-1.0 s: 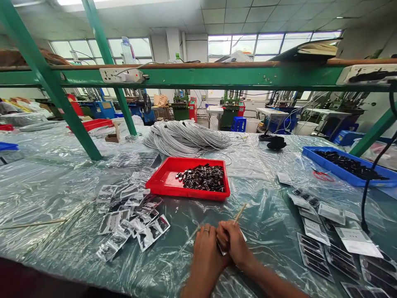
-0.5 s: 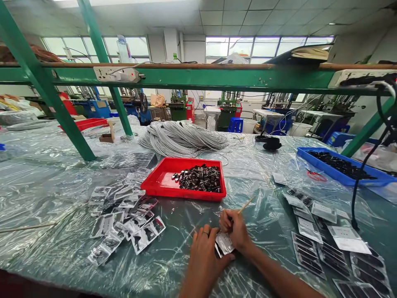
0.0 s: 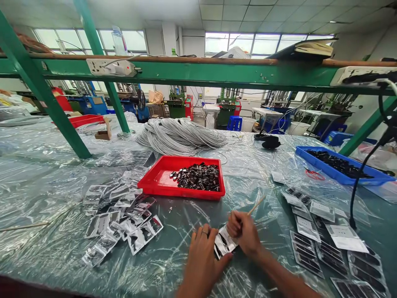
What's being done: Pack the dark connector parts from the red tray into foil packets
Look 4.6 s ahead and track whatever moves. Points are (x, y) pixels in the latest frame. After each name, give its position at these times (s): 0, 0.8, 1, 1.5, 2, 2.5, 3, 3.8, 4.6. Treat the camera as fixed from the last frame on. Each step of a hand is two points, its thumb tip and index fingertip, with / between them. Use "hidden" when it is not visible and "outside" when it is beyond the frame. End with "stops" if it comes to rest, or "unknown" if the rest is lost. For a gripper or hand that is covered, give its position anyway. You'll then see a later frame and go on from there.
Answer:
silver foil packet: (225, 242) (215, 237) (208, 217) (190, 179) (184, 186) (182, 185) (181, 179) (184, 179) (183, 182)
thin wooden stick: (252, 210) (251, 217) (245, 212) (231, 200) stops
left hand: (227, 255)/(219, 233) (218, 251)/(210, 231) (216, 231)/(205, 207) (186, 169)/(188, 172) (184, 175)/(185, 180) (180, 173)/(183, 176) (176, 170)/(177, 175) (181, 174)/(181, 179) (182, 174)/(181, 181)
right hand: (233, 214)/(239, 231) (247, 217)/(250, 214) (222, 208)/(216, 203) (193, 168)/(189, 168) (186, 175)/(188, 180) (183, 176)/(179, 174) (194, 165)/(192, 167) (187, 170)/(189, 170) (182, 180)/(188, 180)

